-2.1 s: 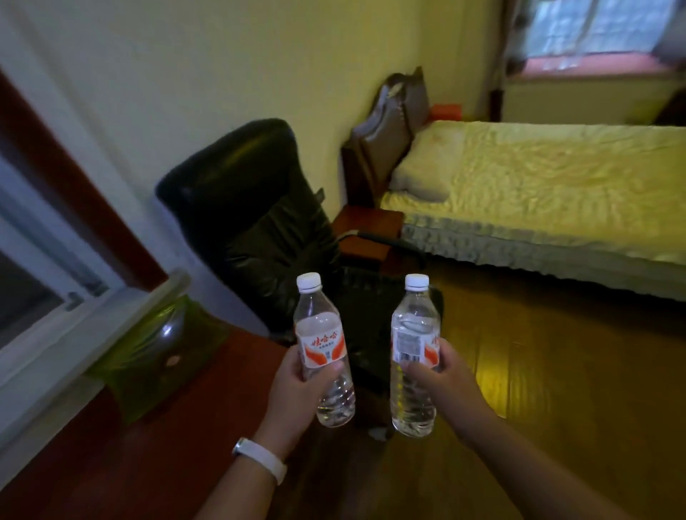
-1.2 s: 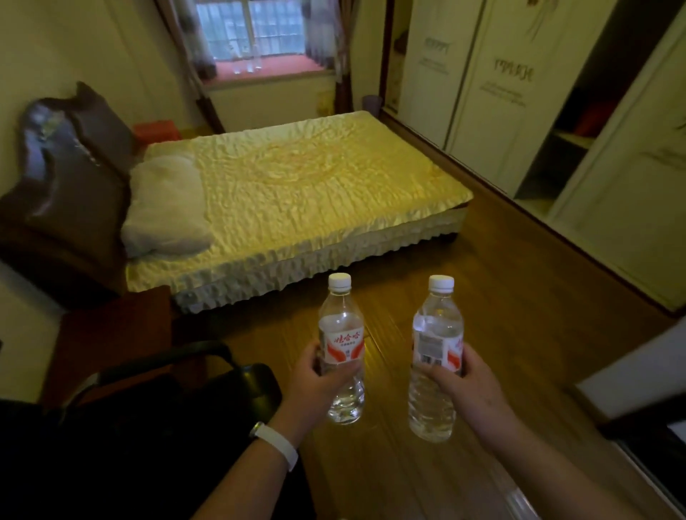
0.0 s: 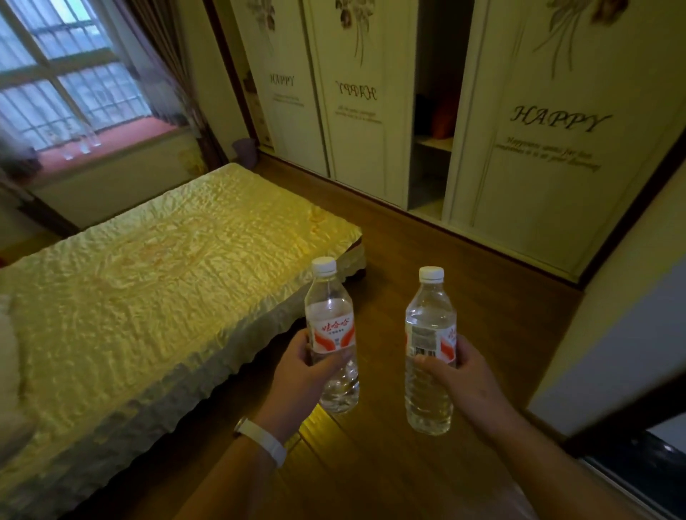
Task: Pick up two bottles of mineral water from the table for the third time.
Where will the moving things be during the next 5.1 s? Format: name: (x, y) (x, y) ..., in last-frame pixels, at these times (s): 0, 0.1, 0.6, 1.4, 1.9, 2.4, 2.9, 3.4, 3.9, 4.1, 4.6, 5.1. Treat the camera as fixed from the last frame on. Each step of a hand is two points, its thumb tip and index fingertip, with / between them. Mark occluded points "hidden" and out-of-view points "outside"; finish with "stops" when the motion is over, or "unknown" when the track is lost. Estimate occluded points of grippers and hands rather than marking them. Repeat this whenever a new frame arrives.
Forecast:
clear water bottle with red and white label: (332, 337) (337, 315) (325, 225) (368, 158) (392, 126) (377, 116) (357, 96) (350, 89) (327, 83) (317, 86) (285, 84) (268, 81)
clear water bottle with red and white label: (430, 351) (426, 330) (381, 235) (413, 165) (432, 137) (410, 120) (387, 91) (378, 81) (353, 79) (340, 84) (307, 77) (289, 78)
left hand: (352, 352)/(338, 333) (354, 332)/(341, 313) (334, 231)/(329, 227) (375, 161)/(369, 161) (399, 131)/(394, 128) (384, 117)/(379, 118) (364, 95)/(357, 101) (357, 89)/(349, 93) (335, 83)/(327, 86) (325, 86)/(317, 87) (290, 86)/(286, 84) (274, 82)/(268, 82)
right hand: (418, 357)/(425, 335) (414, 337)/(423, 316) (373, 237)/(384, 228) (404, 166)/(413, 162) (424, 139)/(433, 136) (402, 120)/(409, 119) (382, 94)/(386, 89) (374, 84)/(376, 80) (352, 81)/(350, 79) (338, 85)/(337, 85) (306, 78)/(306, 78) (287, 79)/(287, 78)

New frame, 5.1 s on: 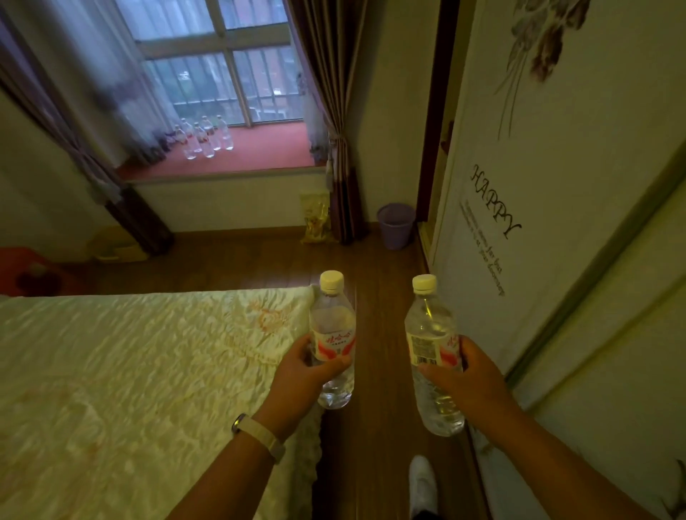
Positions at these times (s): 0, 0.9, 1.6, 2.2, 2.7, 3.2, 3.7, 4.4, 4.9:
clear water bottle with red and white label: (333, 341) (338, 209) (282, 147) (260, 134) (247, 120) (197, 120) (147, 118) (140, 114) (150, 113)
clear water bottle with red and white label: (434, 356) (397, 205) (331, 147) (300, 126) (281, 117) (234, 113) (181, 105) (172, 112) (177, 107)
left hand: (348, 361)/(335, 340) (347, 218)/(338, 209) (292, 150)/(283, 149) (270, 132)/(260, 136) (256, 117)/(245, 125) (206, 118)/(198, 122) (156, 118)/(149, 119) (145, 112)/(142, 118) (155, 115)/(153, 115)
right hand: (418, 365)/(430, 343) (390, 209)/(396, 201) (326, 150)/(331, 144) (297, 130)/(298, 124) (278, 119)/(277, 116) (231, 115)/(231, 112) (176, 106)/(179, 106) (167, 113)/(171, 113) (173, 110)/(176, 107)

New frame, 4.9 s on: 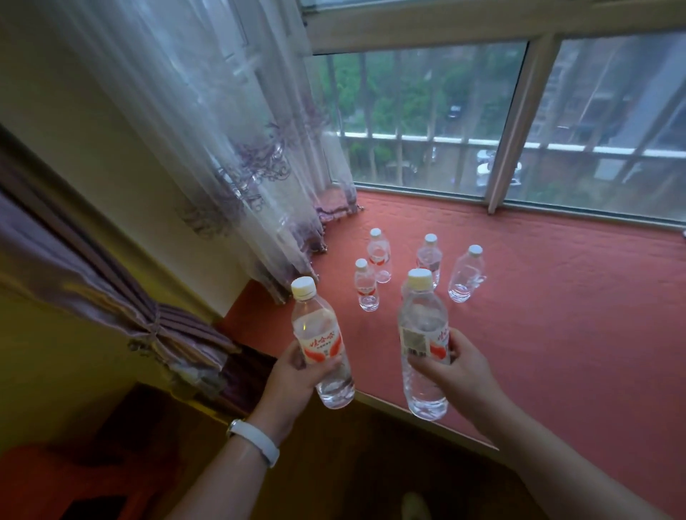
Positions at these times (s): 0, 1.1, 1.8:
clear water bottle with red and white label: (322, 344) (357, 313) (352, 307)
clear water bottle with red and white label: (423, 344) (407, 321) (401, 324)
left hand: (339, 364)/(330, 344) (363, 334)/(361, 315) (360, 327)/(357, 308)
right hand: (408, 362)/(419, 338) (396, 334)/(407, 320) (392, 335)/(402, 323)

